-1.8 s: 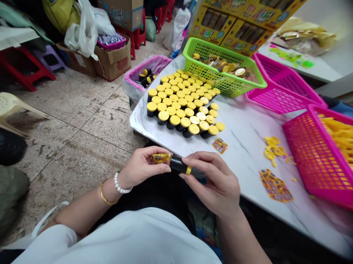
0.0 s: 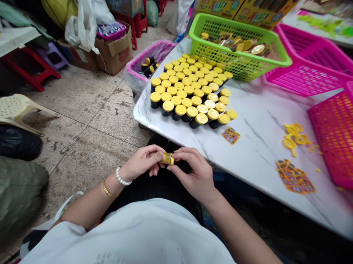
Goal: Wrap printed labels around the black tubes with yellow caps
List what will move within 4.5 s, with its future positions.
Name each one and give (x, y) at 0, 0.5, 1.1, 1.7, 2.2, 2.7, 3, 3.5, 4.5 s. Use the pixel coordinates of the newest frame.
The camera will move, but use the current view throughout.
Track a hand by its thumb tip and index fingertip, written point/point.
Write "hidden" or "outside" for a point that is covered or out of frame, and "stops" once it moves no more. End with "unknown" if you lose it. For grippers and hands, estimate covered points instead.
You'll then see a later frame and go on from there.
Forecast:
black tube with yellow cap: (167, 158) (174, 160) (181, 230) (182, 155) hidden hidden hidden hidden hidden
printed label sleeve: (165, 158) (173, 159) (178, 226) (180, 151) hidden hidden hidden hidden hidden
printed label sleeve: (231, 136) (231, 136) (231, 136) (231, 136) (231, 136) (203, 151) (194, 147) (188, 148) (180, 145)
left hand: (168, 154)/(167, 156) (169, 162)/(166, 147) (192, 235)/(174, 203) (183, 156)/(188, 162) (172, 153)/(173, 160) (212, 151)/(199, 146) (202, 147)/(187, 141) (186, 144)/(184, 148) (183, 141)/(175, 146)
right hand: (169, 166)/(172, 159) (175, 170)/(180, 161) (186, 252)/(189, 226) (187, 175)/(190, 167) (258, 95)/(253, 96) (220, 148)/(218, 147) (204, 146)/(200, 148) (194, 145)/(185, 158) (186, 147)/(182, 150)

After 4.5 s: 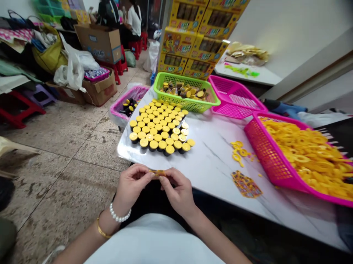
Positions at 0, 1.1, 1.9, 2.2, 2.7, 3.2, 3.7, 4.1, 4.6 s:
printed label sleeve: (158, 173) (172, 170) (179, 156) (179, 160) (173, 159) (176, 160) (176, 164) (175, 162) (173, 162)
black tube with yellow cap: (190, 144) (201, 151) (195, 160) (194, 161) (200, 163) (189, 164) (190, 164) (190, 162) (186, 165)
left hand: (155, 174)/(151, 177) (179, 163)/(173, 171) (186, 153)/(177, 156) (184, 156)/(178, 163) (174, 157)/(168, 159) (176, 157)/(173, 161) (179, 163)/(172, 165) (177, 161)/(169, 163) (170, 159)/(166, 162)
right hand: (160, 176)/(158, 179) (204, 152)/(202, 147) (197, 161)/(198, 158) (195, 161)/(198, 159) (203, 162)/(201, 158) (186, 167)/(192, 160) (194, 161)/(192, 162) (196, 160)/(191, 158) (186, 168)/(191, 161)

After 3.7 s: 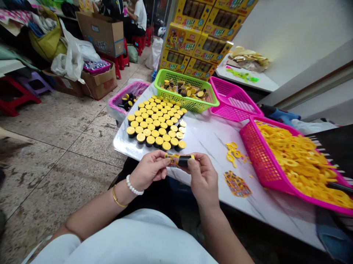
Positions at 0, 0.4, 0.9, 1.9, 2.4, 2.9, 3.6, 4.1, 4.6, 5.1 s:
printed label sleeve: (173, 161) (172, 158) (169, 158) (165, 161) (168, 168) (157, 169) (160, 171) (157, 173) (160, 170) (162, 177)
black tube with yellow cap: (186, 161) (186, 158) (182, 161) (178, 161) (177, 170) (161, 172) (163, 172) (159, 178) (161, 172) (162, 179)
left hand: (176, 158)/(168, 161) (174, 156)/(166, 159) (167, 154)/(163, 157) (166, 160)/(164, 162) (160, 169)/(158, 158) (167, 176)/(165, 168) (166, 173)/(163, 169) (167, 175)/(163, 185) (167, 166)/(162, 171) (163, 163)/(170, 165)
right hand: (191, 157)/(188, 158) (193, 156)/(188, 154) (182, 163)/(187, 157) (178, 164)/(183, 158) (177, 178)/(180, 166) (166, 179)/(162, 168) (165, 181)/(168, 171) (165, 182)/(166, 178) (163, 179)/(167, 170) (167, 181)/(167, 175)

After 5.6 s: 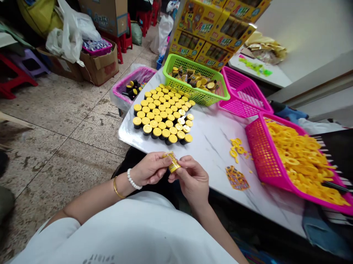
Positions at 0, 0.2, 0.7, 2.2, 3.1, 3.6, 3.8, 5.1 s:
printed label sleeve: (172, 162) (173, 163) (179, 162) hidden hidden hidden hidden hidden
printed label sleeve: hidden hidden hidden (240, 172) (187, 163) (183, 163) (177, 160) (168, 159)
left hand: (176, 158)/(172, 165) (175, 157)/(172, 166) (177, 154)/(177, 164) (176, 167)/(173, 169) (186, 159)/(183, 159) (176, 162)/(175, 168) (172, 159)/(168, 166) (169, 160)/(163, 161)
right hand: (177, 168)/(181, 163) (174, 170)/(176, 165) (171, 175)/(177, 155) (245, 172)/(243, 177) (190, 162)/(187, 155) (186, 160)/(182, 168) (181, 158)/(178, 162) (171, 160)/(168, 166)

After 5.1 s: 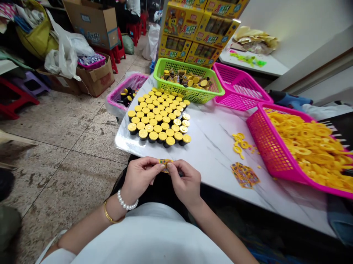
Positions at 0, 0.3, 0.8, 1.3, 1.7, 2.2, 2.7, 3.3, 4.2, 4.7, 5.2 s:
black tube with yellow cap: (186, 140) (186, 140) (182, 163) (181, 160) (180, 163) (174, 166) (171, 171) (173, 167) (171, 169) (170, 168) hidden
left hand: (166, 165)/(161, 167) (165, 164)/(164, 166) (169, 159)/(163, 161) (167, 158)/(163, 160) (166, 158)/(162, 161) (164, 165)/(162, 155) (173, 172)/(170, 164) (172, 166)/(170, 158) (173, 161)/(168, 169) (171, 158)/(169, 168) (176, 163)/(178, 164)
right hand: (170, 165)/(168, 172) (184, 145)/(192, 139) (188, 165)/(186, 155) (186, 158)/(182, 157) (179, 165)/(184, 161) (172, 173)/(176, 161) (178, 178)/(177, 167) (175, 175)/(179, 167) (173, 173)/(172, 164) (172, 174)/(171, 161) (213, 77)/(211, 79)

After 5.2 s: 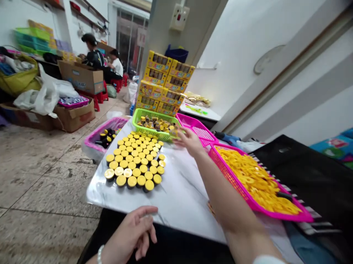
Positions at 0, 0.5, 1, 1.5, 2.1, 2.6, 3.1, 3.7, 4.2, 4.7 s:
printed label sleeve: hidden (220, 207) (178, 210) (152, 221) (153, 211) (148, 211) (146, 212) (147, 210) (143, 215) (130, 220)
left hand: (155, 211)/(158, 209) (152, 218)/(153, 227) (164, 215)/(165, 225) (148, 215)/(145, 227) (146, 219)/(142, 226) (141, 221)/(143, 223) (141, 219)/(141, 223) (135, 216)/(134, 219) (136, 221)/(136, 223) (127, 220)/(124, 223)
right hand: (175, 129)/(175, 129) (219, 203)/(222, 207) (178, 213)/(178, 216) (153, 213)/(157, 231) (154, 211)/(154, 221) (148, 214)/(152, 225) (147, 216)/(151, 225) (148, 213)/(150, 225) (144, 217)/(146, 225) (146, 196)/(149, 188)

